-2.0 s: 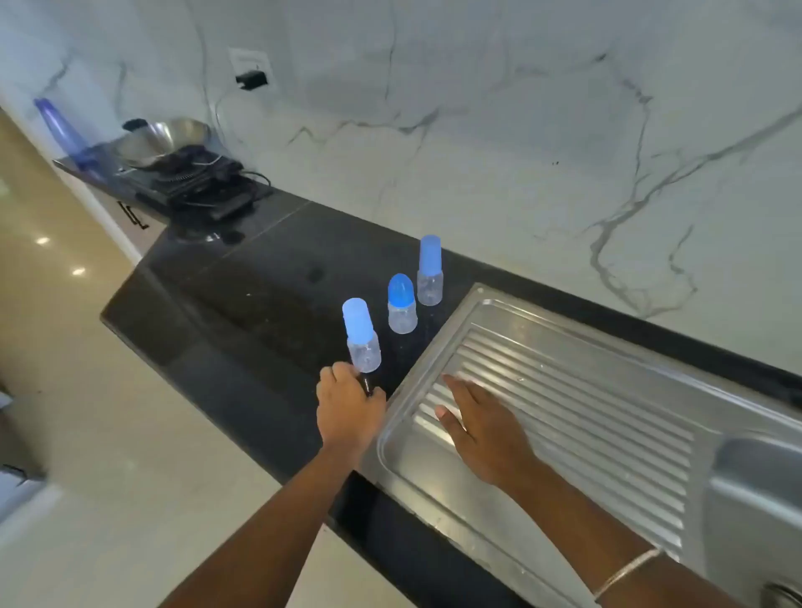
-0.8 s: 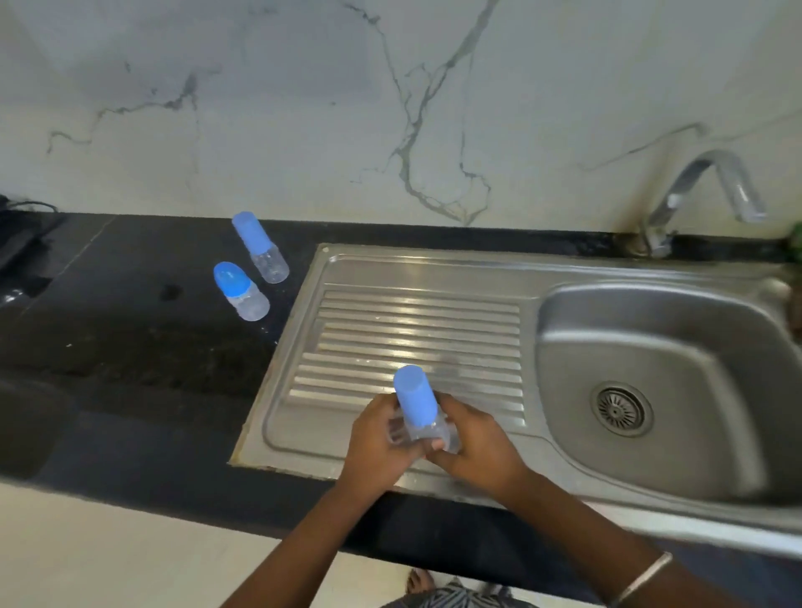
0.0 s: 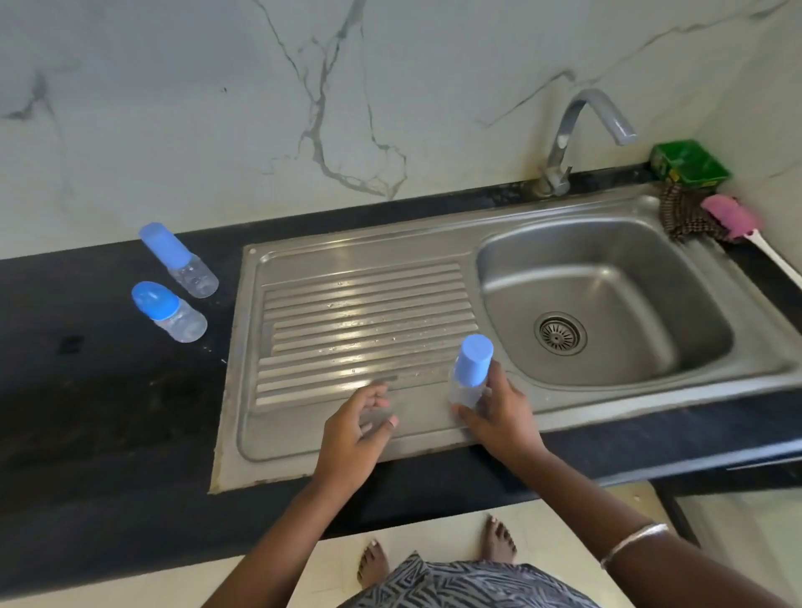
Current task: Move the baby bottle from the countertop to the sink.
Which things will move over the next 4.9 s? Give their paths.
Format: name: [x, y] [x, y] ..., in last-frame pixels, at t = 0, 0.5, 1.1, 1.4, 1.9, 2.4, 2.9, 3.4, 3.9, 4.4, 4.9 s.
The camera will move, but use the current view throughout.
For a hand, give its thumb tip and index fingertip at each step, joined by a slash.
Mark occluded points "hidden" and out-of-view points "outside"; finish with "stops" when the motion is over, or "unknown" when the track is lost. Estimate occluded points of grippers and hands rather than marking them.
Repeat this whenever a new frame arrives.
clear printed baby bottle body: [183, 322] [183, 322] [183, 322] [187, 324] [332, 391] [405, 415] [405, 410] stops
bright blue domed bottle cap: [154, 300] [154, 300] [154, 300] [167, 301] [311, 358] [403, 388] stops
baby bottle with light blue cap: [179, 261] [179, 261] [179, 261] [179, 261] [179, 261] [179, 261] [179, 261] [179, 261] [179, 261] [189, 262] [284, 364]
left hand: [394, 421]/[391, 389] [285, 401]/[287, 392] [198, 325]/[151, 325] [207, 317]/[181, 317] [338, 396]/[326, 366] [367, 422]/[363, 382] [329, 416]/[336, 394] [255, 362]/[259, 351] [205, 287]/[160, 278] [217, 273]/[194, 264] [308, 386]/[290, 359]
right hand: [453, 409]/[476, 361] [391, 412]/[399, 384] [344, 408]/[349, 380] [343, 414]/[351, 382] [329, 432]/[352, 373] [387, 422]/[413, 394] [397, 417]/[433, 392] [332, 416]/[333, 393] [329, 406]/[329, 383] [328, 403]/[330, 381] [343, 423]/[346, 398]

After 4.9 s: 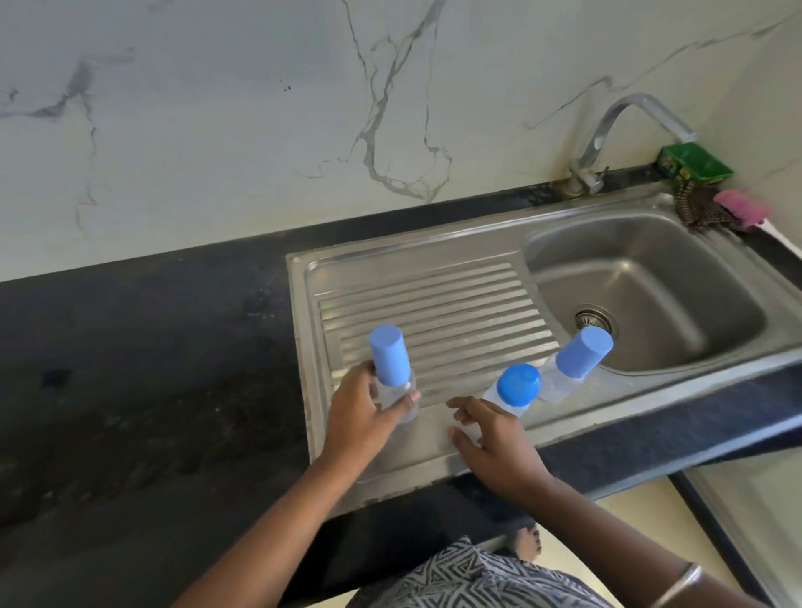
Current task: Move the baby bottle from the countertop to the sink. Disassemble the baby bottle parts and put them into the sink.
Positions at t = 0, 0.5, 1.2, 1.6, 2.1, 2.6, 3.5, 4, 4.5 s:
clear baby bottle body: [558, 380] [558, 380] [561, 385] [614, 386] [687, 349] [669, 332] [681, 319] [666, 318] [678, 314]
light blue cylindrical bottle cap: [585, 351] [585, 351] [592, 351] [684, 345] [792, 301] [743, 296] outside [775, 253] [735, 318]
light blue screw ring: hidden hidden hidden hidden hidden hidden [673, 311] [647, 309] [655, 315]
baby bottle with light blue cap: [393, 372] [446, 409] stops
left hand: [417, 393]/[389, 367] [461, 433]/[434, 395] [478, 465]/[447, 461] [599, 445]/[600, 423] [701, 362]/[676, 321] [705, 339]/[657, 312] [706, 321]/[670, 325] [668, 318]/[646, 321] [674, 325]/[644, 314]
right hand: [454, 428]/[448, 402] [506, 451]/[501, 441] [544, 399]/[575, 346] [607, 377]/[616, 349] [698, 338]/[675, 329] [677, 292]/[678, 315] [686, 304]/[680, 298] [671, 300]/[670, 294] [674, 360]/[654, 343]

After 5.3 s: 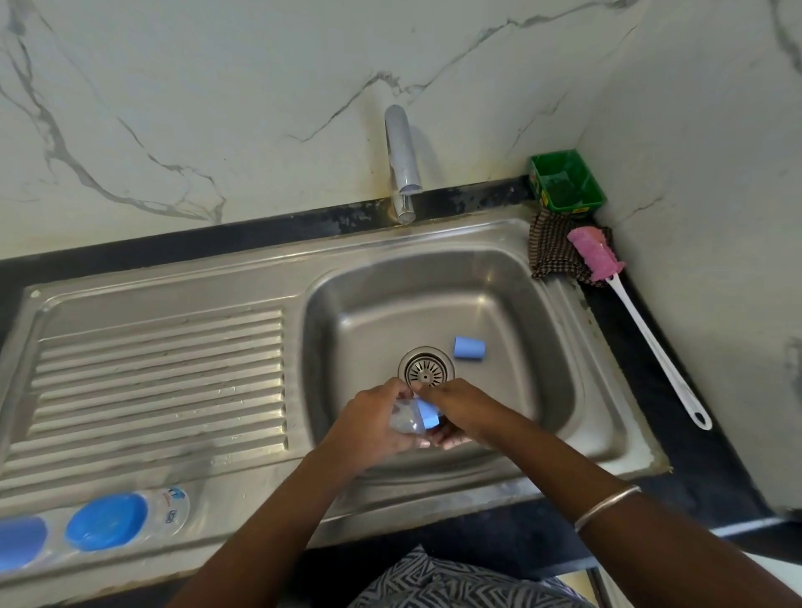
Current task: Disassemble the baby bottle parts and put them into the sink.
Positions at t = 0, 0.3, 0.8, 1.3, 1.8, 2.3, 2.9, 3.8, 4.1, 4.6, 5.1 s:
clear baby bottle body: [401, 417] [396, 415] [378, 427] [382, 430] [375, 397] [367, 366] stops
light blue screw ring: [427, 412] [426, 415] [428, 404] [459, 408] [461, 410] [431, 403] [424, 406] [422, 408] [422, 409] [410, 417] [399, 424]
clear silicone nipple: hidden hidden [446, 394] [443, 399] [440, 403] [437, 408] [424, 414] hidden hidden [422, 421] [417, 425]
left hand: [430, 445]/[410, 396] [426, 442]/[406, 417] [408, 404]/[414, 434] [387, 440]/[379, 412] [390, 409]/[389, 393] [428, 402]/[430, 398] [420, 411]/[424, 411] [412, 418]/[415, 417] [410, 412]/[414, 416] [404, 416]/[400, 415] [392, 428]/[398, 421]
right hand: [413, 384]/[419, 416] [405, 389]/[420, 416] [429, 431]/[423, 395] [441, 407]/[442, 393] [444, 402]/[445, 402] [434, 401]/[421, 392] [422, 408]/[408, 403] [411, 416]/[417, 407] [414, 417]/[418, 407] [416, 413]/[415, 393] [407, 415]/[406, 421]

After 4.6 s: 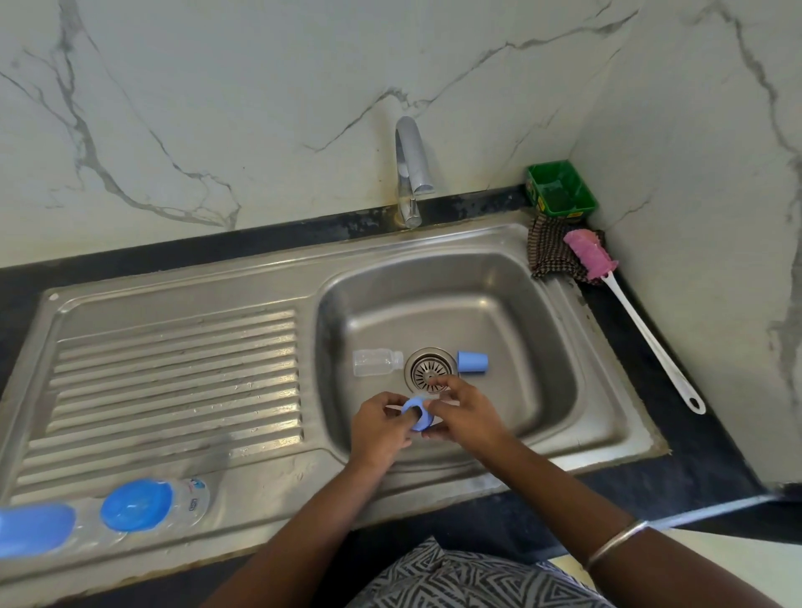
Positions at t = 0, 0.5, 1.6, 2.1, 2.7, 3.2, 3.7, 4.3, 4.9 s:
light blue screw ring: [417, 414] [407, 421] hidden hidden hidden [442, 436] stops
clear printed baby bottle body: [187, 501] [187, 501] [187, 501] [187, 501] [266, 406] [376, 412] [405, 420] [418, 415] [404, 450]
bright blue domed bottle cap: [135, 505] [135, 505] [135, 505] [135, 505] [262, 377] [391, 400] [435, 406] [459, 397] [458, 402]
bright blue screw ring: hidden hidden hidden hidden hidden hidden [420, 412] [440, 405] [435, 415]
left hand: [415, 408]/[411, 407] [404, 419]/[410, 413] [336, 418]/[346, 413] unknown
right hand: [427, 404]/[425, 385] [419, 404]/[418, 410] [373, 407]/[378, 408] [154, 532]/[128, 456] [258, 390]/[261, 339] [380, 384]/[397, 391] [414, 377]/[435, 405] [427, 367]/[439, 396] [422, 392]/[461, 407]

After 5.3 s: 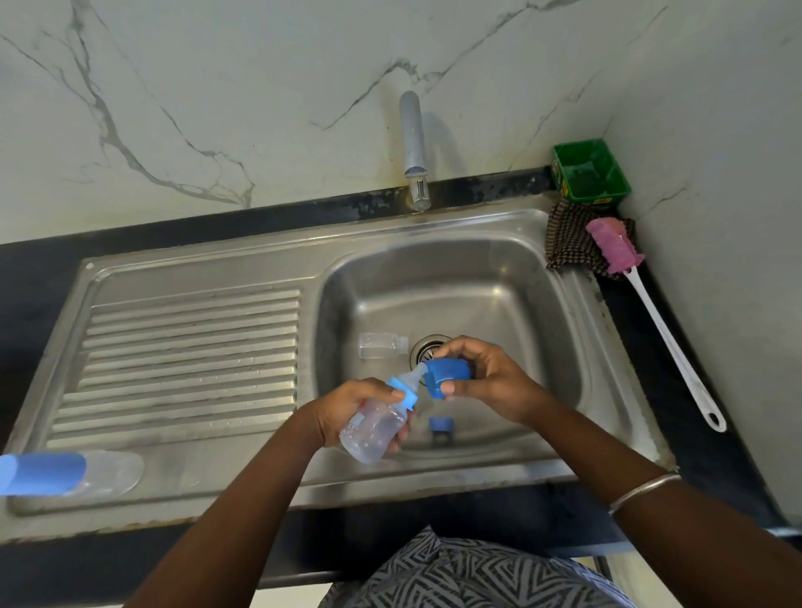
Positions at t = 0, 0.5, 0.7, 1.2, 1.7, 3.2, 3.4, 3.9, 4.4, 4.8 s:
clear printed baby bottle body: [373, 427] [385, 401] [390, 405] [408, 397] [380, 419] hidden hidden hidden hidden hidden
bright blue domed bottle cap: [447, 376] [483, 421] [484, 431] [484, 431] [484, 431] hidden hidden hidden hidden hidden
bright blue screw ring: [402, 392] [403, 393] [411, 402] [430, 394] [412, 390] [438, 396] [426, 389] [422, 391] [419, 392] [412, 395]
clear silicone nipple: [416, 375] [419, 379] [427, 395] [428, 387] [429, 378] [443, 395] [432, 389] [425, 393] hidden hidden
left hand: [407, 407]/[414, 418] [412, 417]/[388, 387] [417, 428]/[397, 388] [429, 420]/[415, 377] [405, 401]/[408, 410] [426, 368]/[431, 384] [432, 381]/[434, 380] [425, 388]/[424, 385] [427, 393]/[421, 390] [415, 391]/[411, 392]
right hand: [437, 389]/[435, 364] [477, 432]/[482, 407] [465, 413]/[478, 399] [415, 357]/[427, 396] [404, 392]/[402, 379] [437, 377]/[433, 385] [440, 381]/[420, 382] [419, 389]/[409, 380] [419, 394]/[422, 382] [412, 395]/[408, 388]

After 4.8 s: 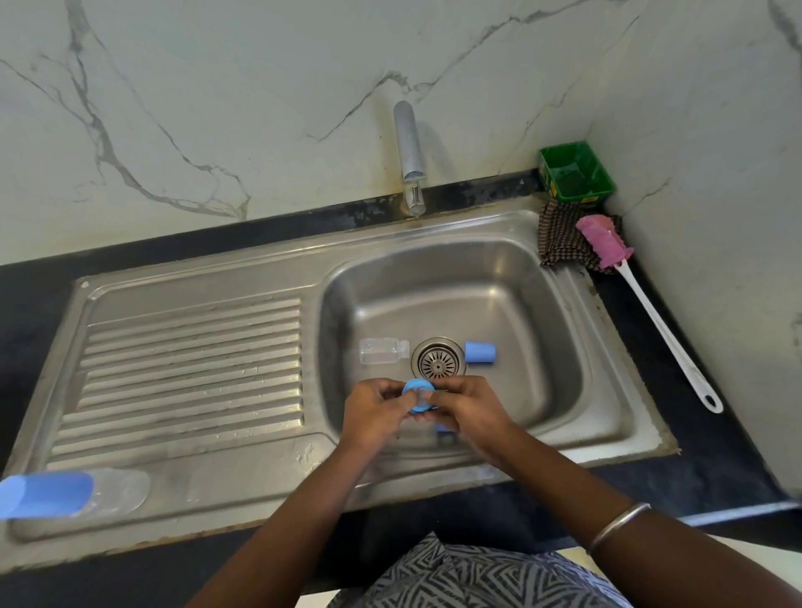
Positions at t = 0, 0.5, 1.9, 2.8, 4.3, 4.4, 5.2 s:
bright blue screw ring: [419, 395] [424, 394] [423, 404] [459, 417] hidden hidden [409, 444]
baby bottle with light blue cap: [74, 494] [74, 494] [74, 494] [74, 494] [82, 445] [117, 399] [361, 398]
left hand: [422, 391]/[418, 392] [431, 388]/[424, 390] [419, 406]/[419, 398] [389, 402]/[398, 403] unknown
right hand: [419, 395]/[414, 388] [422, 398]/[429, 388] [418, 408]/[424, 395] [460, 417]/[460, 399] [73, 456]/[79, 412] [105, 410]/[117, 366] [353, 369]/[375, 389]

